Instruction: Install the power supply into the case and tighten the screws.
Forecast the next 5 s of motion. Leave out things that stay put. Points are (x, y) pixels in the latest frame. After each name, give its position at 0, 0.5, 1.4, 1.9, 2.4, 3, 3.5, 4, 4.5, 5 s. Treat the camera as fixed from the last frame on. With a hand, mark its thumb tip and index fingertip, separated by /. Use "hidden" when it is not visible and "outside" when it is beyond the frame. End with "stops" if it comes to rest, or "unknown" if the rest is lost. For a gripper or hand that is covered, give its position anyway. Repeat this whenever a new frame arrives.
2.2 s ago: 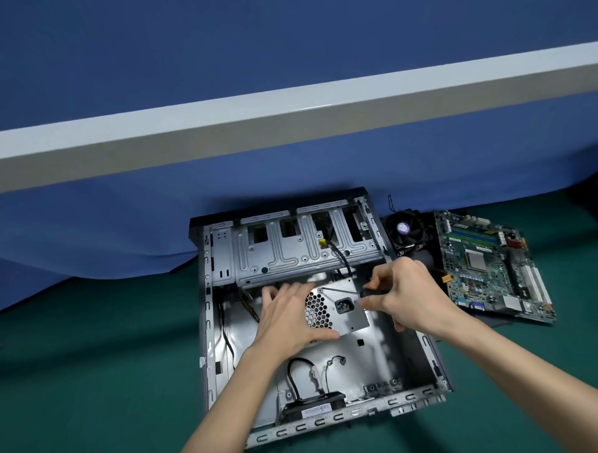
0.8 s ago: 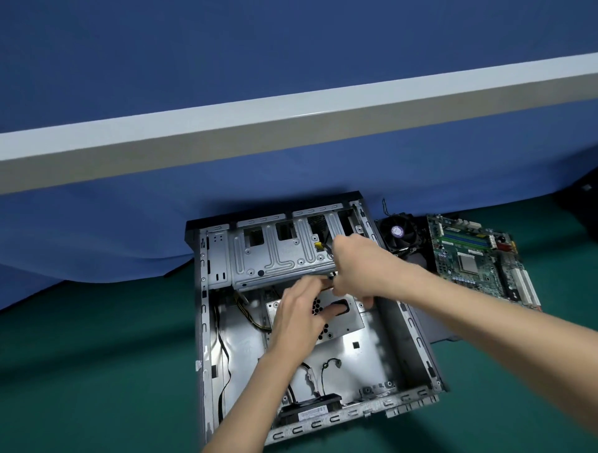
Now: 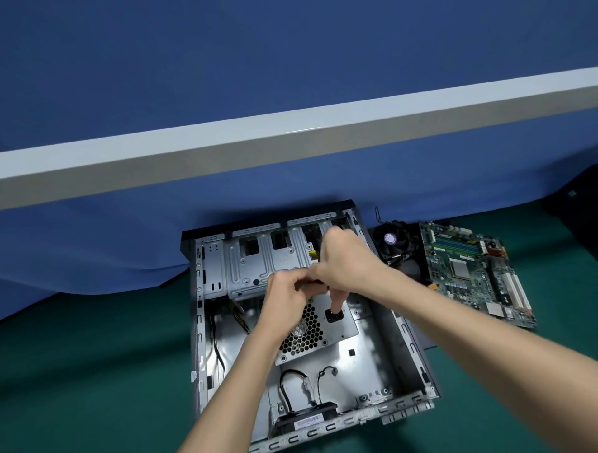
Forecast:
silver power supply unit: (313, 328) (314, 329) (316, 327) (297, 328) (296, 329) (306, 331) (302, 344) (306, 331) stops
green-handled screwdriver: (322, 271) (322, 271) (408, 212) (432, 299) (402, 307) (390, 280) (315, 310) (334, 313) (347, 305) (360, 324)
small silver screw: hidden hidden hidden hidden hidden (366, 294) (291, 321) (288, 335) (286, 347) (283, 358)
left hand: (317, 285)/(327, 282) (316, 290)/(333, 288) (317, 288)/(316, 275) (343, 298)/(334, 289) (341, 297)/(331, 289) (365, 299)/(371, 297) (282, 325)/(287, 327) (268, 367)/(284, 349) (280, 351)/(288, 350) (290, 362)/(285, 357)
right hand: (317, 264)/(330, 267) (294, 280)/(320, 266) (412, 204)/(421, 214) (417, 308)/(424, 310) (407, 318)/(409, 306) (361, 286)/(374, 299) (287, 319)/(296, 332) (312, 319)/(312, 329) (322, 308)/(322, 317) (338, 312)/(340, 343)

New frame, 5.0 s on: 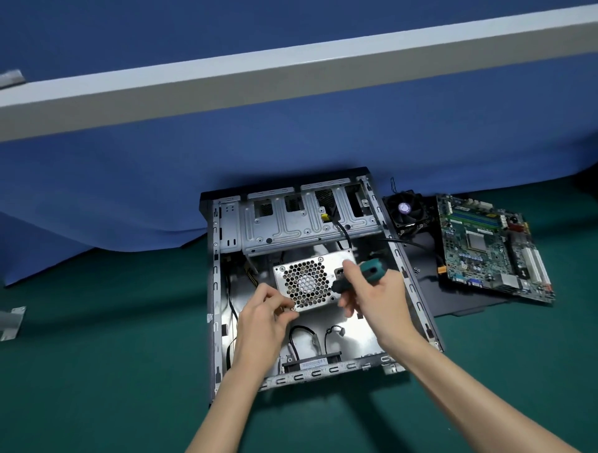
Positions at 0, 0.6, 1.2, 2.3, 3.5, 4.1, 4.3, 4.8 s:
silver power supply unit: (315, 281) (315, 282) (314, 277) (302, 281) (291, 281) (295, 289) (302, 285) (317, 288)
green-handled screwdriver: (366, 274) (356, 288) (325, 298) (303, 305) (298, 303) (301, 298) (299, 310) (354, 266)
left hand: (298, 311)/(294, 306) (298, 312)/(293, 310) (303, 313)/(306, 292) (292, 319)/(308, 306) (307, 319)/(312, 310) (304, 319)/(295, 275) (293, 321)/(269, 271) (316, 310)/(273, 263)
right hand: (345, 262)/(346, 290) (332, 275)/(335, 305) (296, 302)/(307, 309) (286, 309)/(307, 303) (313, 327)/(318, 314) (291, 286)/(312, 303) (288, 303)/(303, 302) (342, 267)/(352, 256)

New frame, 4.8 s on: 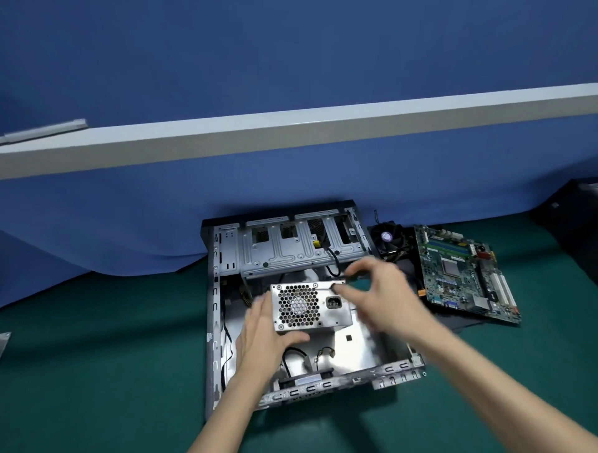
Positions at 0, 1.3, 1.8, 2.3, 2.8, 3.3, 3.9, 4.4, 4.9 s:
silver power supply unit: (311, 306) (323, 292) (328, 282) (328, 282) (323, 292) (325, 290) (328, 293) (322, 296) (320, 296)
green-handled screwdriver: (344, 285) (400, 302) (394, 261) (347, 286) (366, 295) (372, 296) (391, 286) (391, 297) (385, 301)
small silver screw: hidden hidden (375, 268) (329, 288) hidden hidden hidden (326, 322) (326, 321)
left hand: (309, 328)/(268, 285) (372, 312)/(342, 262) (373, 273)/(379, 271) (328, 288)/(329, 290) (324, 313)/(320, 319) (314, 313)/(323, 312) (314, 317)/(321, 316) (329, 318)/(326, 314) (327, 320)/(325, 316)
right hand: (333, 286)/(342, 276) (405, 313)/(407, 306) (372, 269)/(377, 273) (320, 284)/(329, 294) (344, 292)/(347, 299) (349, 291)/(352, 297) (375, 270)/(369, 280) (380, 283)/(382, 317) (372, 289)/(371, 318)

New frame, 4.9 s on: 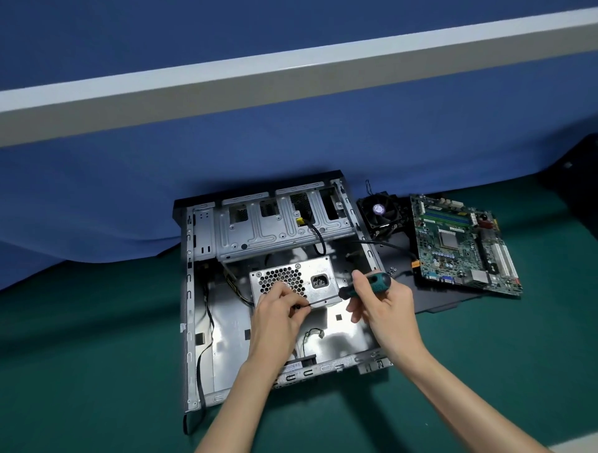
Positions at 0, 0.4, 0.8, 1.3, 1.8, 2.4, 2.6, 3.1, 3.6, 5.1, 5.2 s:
silver power supply unit: (294, 284) (293, 283) (291, 286) (286, 289) (282, 292) (283, 288) (286, 287) (279, 286) (284, 285) (307, 287) (312, 284)
green-handled screwdriver: (369, 285) (349, 292) (326, 293) (327, 288) (326, 293) (327, 296) (329, 290) (319, 290) (321, 296) (423, 268) (424, 277)
left hand: (310, 304)/(308, 300) (310, 304)/(309, 303) (323, 302)/(322, 304) (315, 308)/(317, 315) (326, 308)/(334, 301) (322, 309)/(335, 299) (326, 311)/(337, 301) (319, 309)/(331, 307) (328, 316)/(336, 304) (311, 284)/(307, 264) (314, 282)/(308, 259)
right hand: (355, 273)/(354, 304) (335, 300)/(332, 298) (316, 275)/(338, 292) (295, 285)/(333, 294) (310, 291)/(335, 292) (314, 300)/(339, 298) (317, 281)/(343, 296) (304, 294)/(327, 289) (308, 292)/(338, 298) (429, 267)/(422, 270) (424, 284)/(420, 283)

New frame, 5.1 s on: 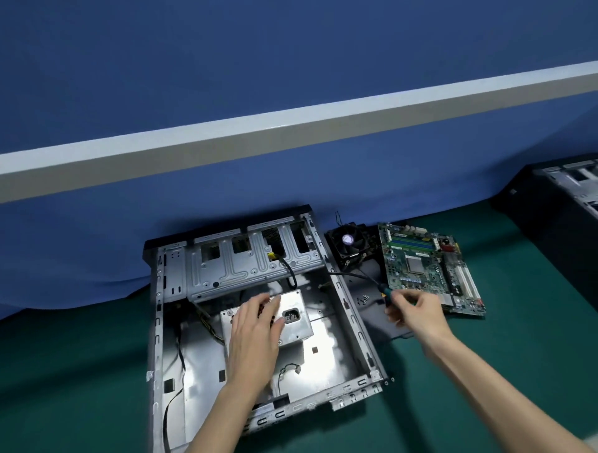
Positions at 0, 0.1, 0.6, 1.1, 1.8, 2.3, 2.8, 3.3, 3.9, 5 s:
silver power supply unit: (274, 325) (279, 322) (282, 317) (270, 320) (261, 327) (247, 328) (233, 315) (233, 315) (248, 330) (172, 375)
green-handled screwdriver: (389, 296) (391, 305) (381, 304) (366, 303) stops
black cable with white label: (183, 372) (183, 372) (183, 372) (183, 372) (168, 422) (163, 274) (161, 253) (183, 256) (161, 267) (161, 267)
left hand: (282, 320)/(277, 300) (284, 317)/(278, 294) (287, 313)/(279, 298) (243, 335)/(245, 318) (172, 345)/(184, 330) (137, 228)/(152, 233) (164, 217)/(152, 216) (154, 236)/(162, 229) (217, 300)/(214, 319) (209, 364)/(221, 286)
right hand: (393, 296)/(387, 298) (391, 311)/(388, 311) (381, 309)/(388, 311) (378, 283)/(381, 296) (237, 356)/(218, 300) (202, 320)/(213, 290) (196, 248)/(185, 250) (197, 306)/(198, 287) (267, 363)/(257, 295) (273, 290)/(271, 316)

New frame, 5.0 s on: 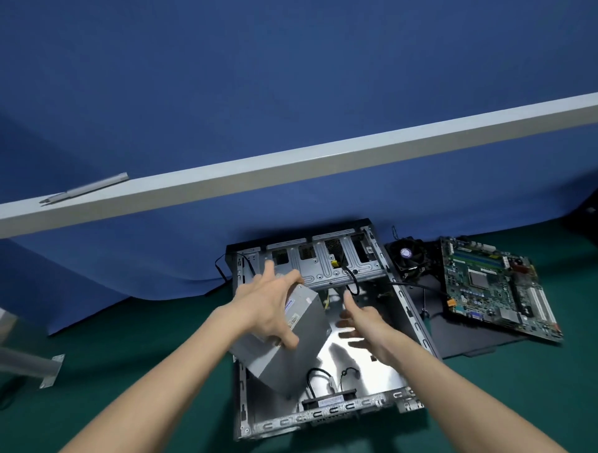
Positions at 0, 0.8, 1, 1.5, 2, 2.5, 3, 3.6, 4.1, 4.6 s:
silver power supply unit: (285, 341) (300, 355) (303, 351) (303, 347) (302, 348) (301, 348) (299, 353) (309, 354) (290, 338) (278, 345)
left hand: (295, 347)/(302, 283) (299, 379)/(324, 316) (299, 381)/(327, 313) (295, 387)/(328, 323) (292, 394)/(324, 334) (296, 394)/(326, 332) (293, 396)/(326, 336) (295, 389)/(324, 327) (309, 349)/(303, 295) (312, 349)/(278, 312)
right hand: (341, 292)/(337, 318) (318, 337)/(330, 338) (317, 329)/(319, 324) (328, 327)/(334, 336) (314, 327)/(307, 328) (310, 319)/(309, 316) (313, 325)/(323, 327) (349, 319)/(348, 298) (325, 297)/(312, 305) (304, 298)/(291, 297)

